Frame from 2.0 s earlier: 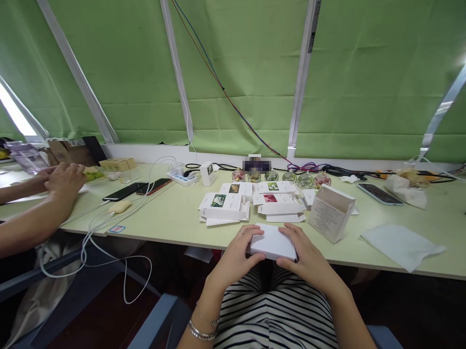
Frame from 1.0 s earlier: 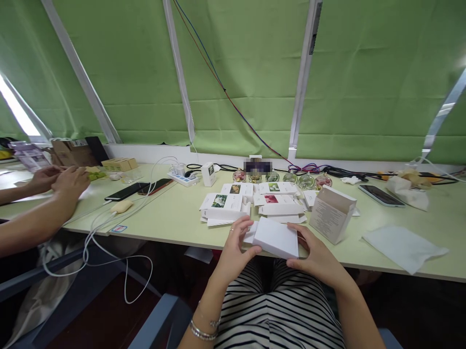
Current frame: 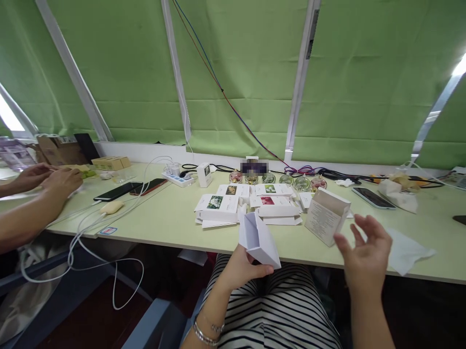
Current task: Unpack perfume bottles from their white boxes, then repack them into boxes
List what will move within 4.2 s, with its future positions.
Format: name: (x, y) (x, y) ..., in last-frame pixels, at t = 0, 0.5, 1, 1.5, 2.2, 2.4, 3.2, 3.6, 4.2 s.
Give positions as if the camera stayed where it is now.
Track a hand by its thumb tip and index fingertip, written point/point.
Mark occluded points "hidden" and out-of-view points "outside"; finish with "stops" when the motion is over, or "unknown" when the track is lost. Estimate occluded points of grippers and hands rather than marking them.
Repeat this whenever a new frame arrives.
plain white inner box liner: (260, 240) (260, 243) (252, 231) (276, 225) (275, 235) (273, 235) (295, 232) (294, 236) (318, 208)
white printed perfume carton with red flower picture: (326, 216) (310, 219) (293, 240) (298, 255) (299, 251) (298, 249) (305, 245) (299, 248) (313, 224)
left hand: (274, 271)/(266, 248) (274, 274)/(267, 239) (263, 263)/(268, 233) (290, 260)/(270, 212) (293, 270)/(285, 236) (277, 268)/(261, 210) (311, 262)/(311, 240) (307, 259)/(286, 227) (295, 258)/(288, 225)
right hand: (336, 231)/(367, 214) (303, 233)/(320, 203) (301, 264)/(290, 220) (299, 275)/(285, 224) (299, 280)/(286, 225) (301, 276)/(286, 224) (306, 260)/(286, 231) (295, 269)/(284, 225) (317, 238)/(323, 225)

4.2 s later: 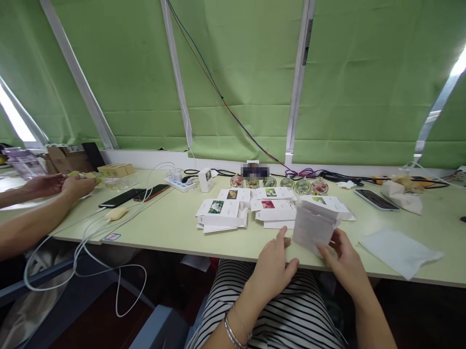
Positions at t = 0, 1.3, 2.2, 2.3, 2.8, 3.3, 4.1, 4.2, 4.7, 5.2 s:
plain white inner box liner: (317, 210) (338, 203) (338, 203) (338, 203) hidden hidden hidden hidden hidden hidden
white printed perfume carton with red flower picture: (314, 227) (336, 221) stops
round pink glass perfume bottle: (237, 182) (240, 181) (277, 238) (276, 237) (274, 236) (277, 234) (286, 234) stops
left hand: (297, 262)/(288, 227) (241, 180)/(238, 177) unknown
right hand: (318, 241)/(324, 227) (343, 235)/(363, 224) (275, 241)/(275, 231) (276, 241)/(275, 233) (275, 240)/(274, 231) (278, 240)/(277, 230) (287, 238)/(285, 228) stops

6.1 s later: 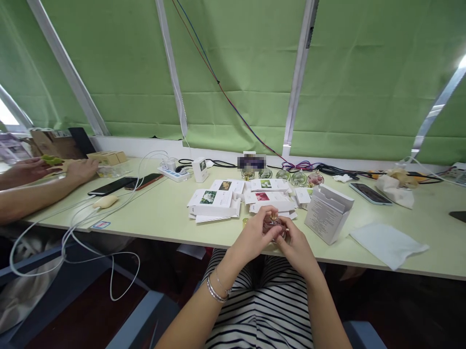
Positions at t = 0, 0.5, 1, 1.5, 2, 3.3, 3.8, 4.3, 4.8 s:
left hand: (278, 228)/(279, 212) (278, 229)/(265, 207) stops
right hand: (275, 230)/(274, 218) (272, 215)/(271, 212) (276, 218)/(272, 215) stops

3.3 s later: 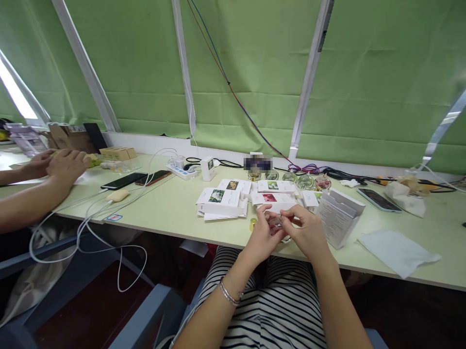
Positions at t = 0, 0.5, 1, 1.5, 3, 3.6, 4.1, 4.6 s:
white printed perfume carton with red flower picture: (340, 218) (340, 218) (340, 218) (340, 218) (340, 218) (340, 218) (294, 221) (282, 224)
round pink glass perfume bottle: (277, 229) (278, 228) (280, 229) (281, 230) (280, 228) (334, 230) (307, 255) hidden
gold perfume cap: (253, 225) (253, 225) (253, 225) (253, 225) (281, 217) (353, 232) (297, 241) hidden
left hand: (287, 228)/(274, 208) (288, 228)/(274, 208) (288, 229)/(274, 208) (288, 229)/(274, 208) (288, 234)/(285, 212) (275, 219)/(268, 201) (283, 231)/(273, 205) (280, 228)/(271, 206)
right hand: (285, 217)/(280, 218) (286, 218)/(281, 219) (285, 217)/(281, 218) (286, 217)/(281, 218) (282, 233)/(277, 222) (330, 236)/(336, 229) (305, 252)/(300, 240) unknown

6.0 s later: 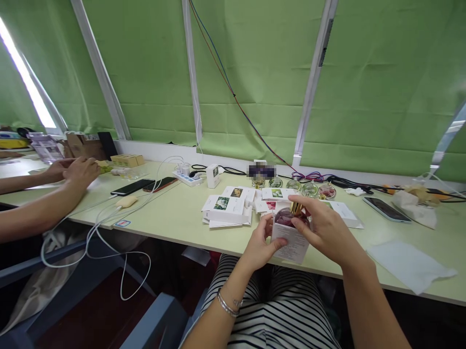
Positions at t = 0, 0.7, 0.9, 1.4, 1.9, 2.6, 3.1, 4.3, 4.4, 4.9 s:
gold perfume cap: (296, 207) (292, 220) hidden hidden hidden hidden hidden hidden hidden hidden
left hand: (289, 241)/(280, 215) (290, 241)/(280, 217) (290, 240)/(281, 216) (289, 239)/(280, 215) (287, 239)/(276, 214) (287, 240)/(281, 218) (288, 239)/(282, 217) (289, 245)/(283, 224) stops
right hand: (296, 217)/(287, 199) (293, 228)/(284, 216) (293, 227)/(284, 225) (297, 220)/(290, 221) (299, 228)/(320, 218) (298, 229)/(294, 224) (298, 230)/(313, 220) (302, 232)/(303, 225) (310, 230)/(313, 220) (309, 225)/(301, 224)

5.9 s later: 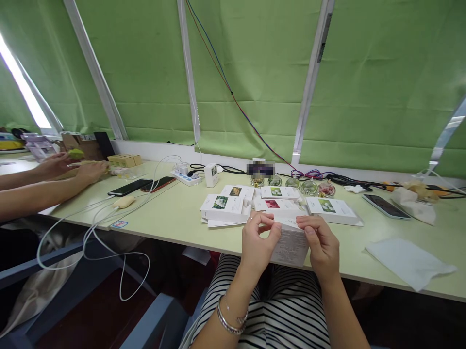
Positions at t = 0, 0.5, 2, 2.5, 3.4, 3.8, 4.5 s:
white printed perfume carton with red flower picture: (291, 243) (290, 248) (222, 174) (221, 175) (218, 176) (220, 177) (215, 175)
left hand: (278, 223)/(275, 228) (282, 230)/(282, 222) (224, 171)/(219, 167) (223, 170)/(219, 165) (218, 173)/(216, 168) (223, 174)/(222, 168) (254, 180)/(252, 177)
right hand: (308, 228)/(300, 229) (308, 235)/(298, 234) (301, 236)/(291, 240) stops

